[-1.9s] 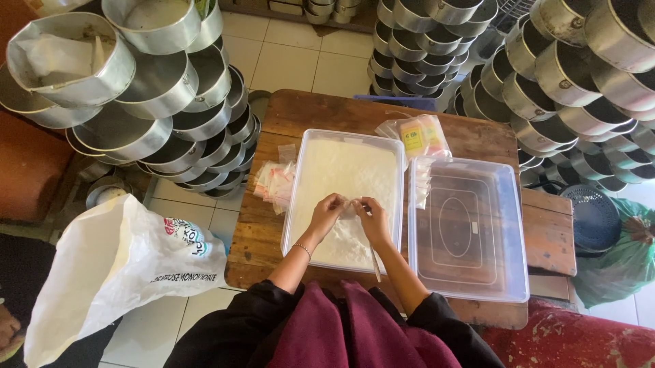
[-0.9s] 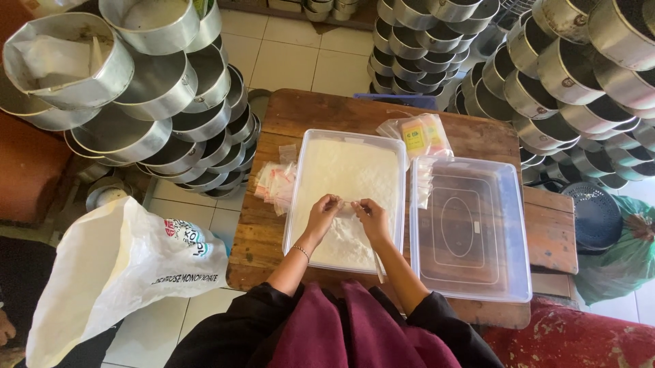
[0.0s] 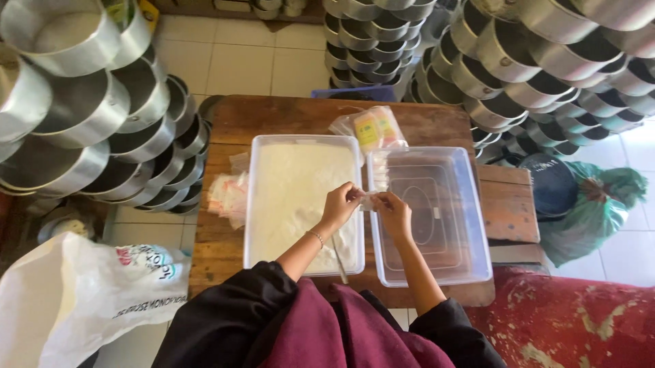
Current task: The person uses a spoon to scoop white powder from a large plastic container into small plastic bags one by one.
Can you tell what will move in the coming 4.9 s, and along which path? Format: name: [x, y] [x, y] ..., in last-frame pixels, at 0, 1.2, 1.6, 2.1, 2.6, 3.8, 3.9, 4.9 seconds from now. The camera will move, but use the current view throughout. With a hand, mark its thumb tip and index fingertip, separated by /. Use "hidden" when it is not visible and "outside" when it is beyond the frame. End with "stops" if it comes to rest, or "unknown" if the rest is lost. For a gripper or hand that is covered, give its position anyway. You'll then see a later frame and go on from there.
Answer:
small clear plastic bag: [367, 201] [387, 194] [386, 202] stops
small clear plastic bag: hidden hidden hidden hidden [228, 215] [236, 205] [245, 201] [309, 218]
left hand: [364, 200]/[363, 195] [383, 185]/[378, 182] [318, 171]/[315, 171] [228, 203]/[227, 203] [234, 220]/[231, 219] [245, 212]/[241, 212] [255, 205]/[251, 206] [306, 210]/[308, 211]
right hand: [373, 200]/[373, 198] [385, 194]/[395, 186] [381, 168]/[389, 163] [262, 202]/[262, 196] [236, 220]/[230, 209] [240, 206]/[231, 200] [249, 203]/[244, 196] [315, 211]/[322, 203]

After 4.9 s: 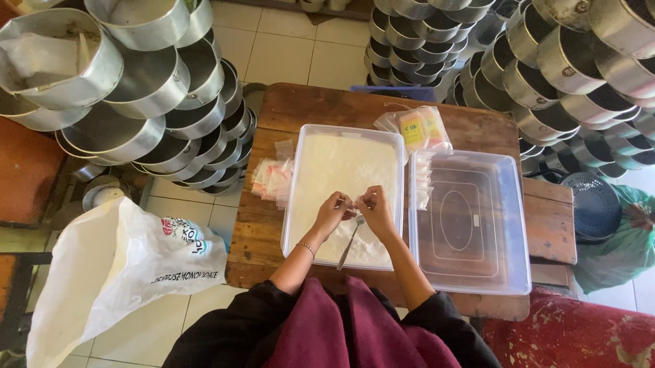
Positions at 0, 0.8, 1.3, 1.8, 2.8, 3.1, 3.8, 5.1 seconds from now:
metal spoon: [350, 242] [350, 242] [350, 242] [350, 242] [350, 242] [350, 242] [350, 242] [378, 227]
small clear plastic bag: [353, 209] [349, 209] [348, 208] [347, 212] [350, 208] [349, 208] [347, 202] [325, 196]
left hand: [350, 200]/[351, 201] [350, 206]/[349, 204] [346, 209]/[347, 209] [345, 212]/[343, 209] [346, 207]/[347, 209] [342, 211]/[341, 207] [340, 205]/[341, 202] [326, 197]/[323, 199]
right hand: [360, 201]/[367, 195] [354, 210]/[360, 197] [354, 212]/[356, 199] [351, 212]/[356, 203] [356, 209]/[361, 203] [356, 210]/[361, 203] [354, 204]/[354, 197] [395, 232]/[382, 229]

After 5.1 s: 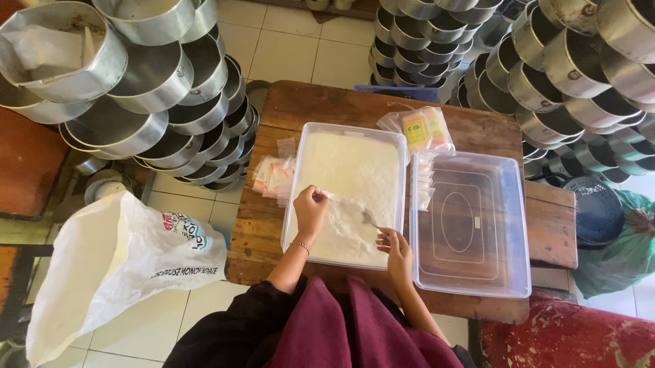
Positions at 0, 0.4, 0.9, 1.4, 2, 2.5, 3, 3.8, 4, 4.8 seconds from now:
metal spoon: [378, 227] [371, 217] [375, 217] [368, 214] [365, 207] [362, 201] [352, 193] [359, 196] [381, 203] [368, 226]
small clear plastic bag: [324, 195] [325, 196] [322, 194] [324, 193] [329, 197] [337, 199] [340, 198] [340, 199] [330, 195] [321, 193]
left hand: [326, 197]/[322, 198] [323, 197]/[322, 198] [323, 194]/[319, 197] [325, 193]/[321, 197] [332, 197]/[330, 198] [341, 200]/[338, 198] [343, 196]/[339, 199] [346, 199]/[342, 200] [334, 195]/[330, 196] [324, 193]/[319, 194]
right hand: [394, 233]/[381, 230] [387, 216]/[373, 214] [402, 213]/[386, 217] [397, 208]/[378, 215] [391, 205]/[373, 210] [380, 197]/[366, 203] [357, 181]/[362, 197] [361, 184]/[364, 195] [405, 183]/[388, 205] [387, 221]/[373, 226]

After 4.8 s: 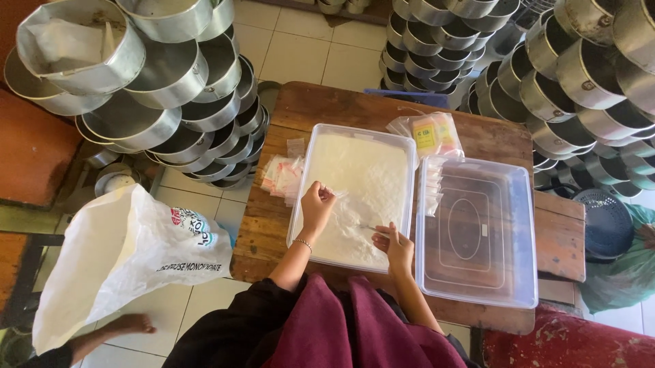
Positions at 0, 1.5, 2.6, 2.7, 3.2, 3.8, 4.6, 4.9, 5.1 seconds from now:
metal spoon: [375, 229] [389, 223] [375, 214] [376, 212] [369, 200] [375, 199] [390, 248] [384, 251] [384, 251]
small clear plastic bag: [330, 193] [331, 198] [345, 204] [346, 205] [353, 201] [354, 199] [358, 201] [361, 207] [363, 209]
left hand: [333, 194]/[328, 194] [336, 198]/[332, 198] [348, 203]/[343, 203] [350, 204]/[345, 203] [357, 201]/[352, 201] [358, 200]/[353, 202] [356, 197]/[351, 198] [358, 199]/[355, 201] [361, 202]/[358, 203]
right hand: [394, 224]/[380, 228] [420, 217]/[401, 225] [399, 209]/[382, 220] [397, 207]/[380, 217] [370, 184]/[373, 202] [376, 174]/[378, 192] [405, 256]/[408, 255] [386, 228]/[390, 217] [369, 212]/[370, 205]

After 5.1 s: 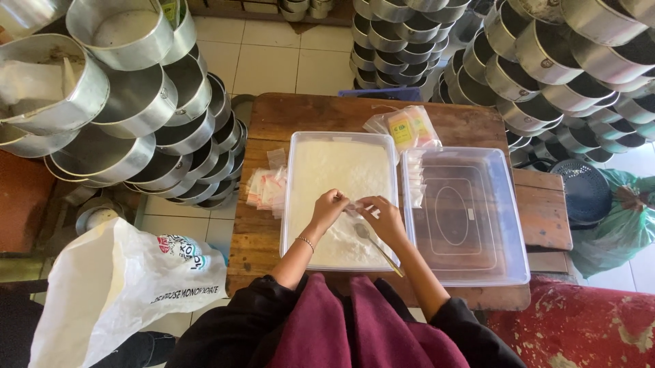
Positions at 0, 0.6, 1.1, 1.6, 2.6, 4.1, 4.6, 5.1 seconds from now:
small clear plastic bag: [351, 209] [354, 205] [353, 207] [351, 210] [402, 204] [412, 209] stops
left hand: [348, 201]/[346, 203] [351, 203]/[350, 199] [350, 204]/[348, 201] [349, 207]/[348, 206] [398, 198]/[396, 198] [351, 181]/[353, 177] [257, 196]/[256, 196] [273, 213]/[263, 211]
right hand: [357, 211]/[357, 203] [360, 202]/[361, 200] [359, 203]/[361, 202] [351, 207]/[354, 206] [407, 203]/[410, 202] [411, 176]/[420, 169] [283, 199]/[282, 191] [273, 196]/[266, 196]

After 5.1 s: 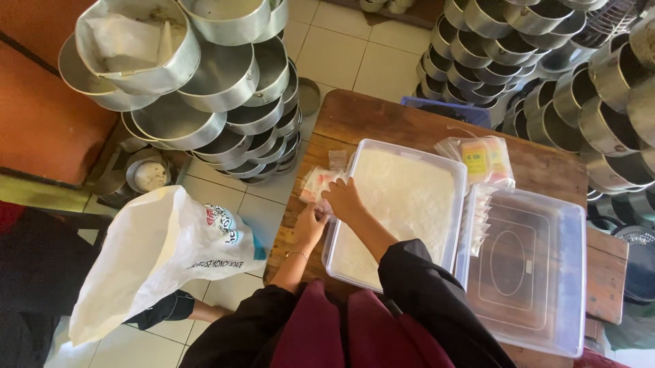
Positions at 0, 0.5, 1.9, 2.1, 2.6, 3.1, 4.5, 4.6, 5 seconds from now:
small clear plastic bag: [323, 206] [325, 206] [402, 223] [409, 233] [420, 247] [418, 245] [423, 232] [423, 230] [406, 230]
left hand: [330, 217]/[321, 213] [328, 214]/[321, 211] [401, 221]/[397, 223] [409, 231]/[406, 233] [423, 245]/[421, 245] [421, 247]/[417, 248] [417, 243]/[417, 237] [417, 243]/[417, 239] [405, 237]/[404, 235]
right hand: [334, 199]/[327, 198] [332, 195]/[332, 197] [405, 232]/[409, 219] [410, 247]/[416, 232] [423, 253]/[423, 247] [422, 250]/[423, 249] [428, 242]/[432, 236] [428, 241]/[432, 236] [428, 255]/[430, 253]

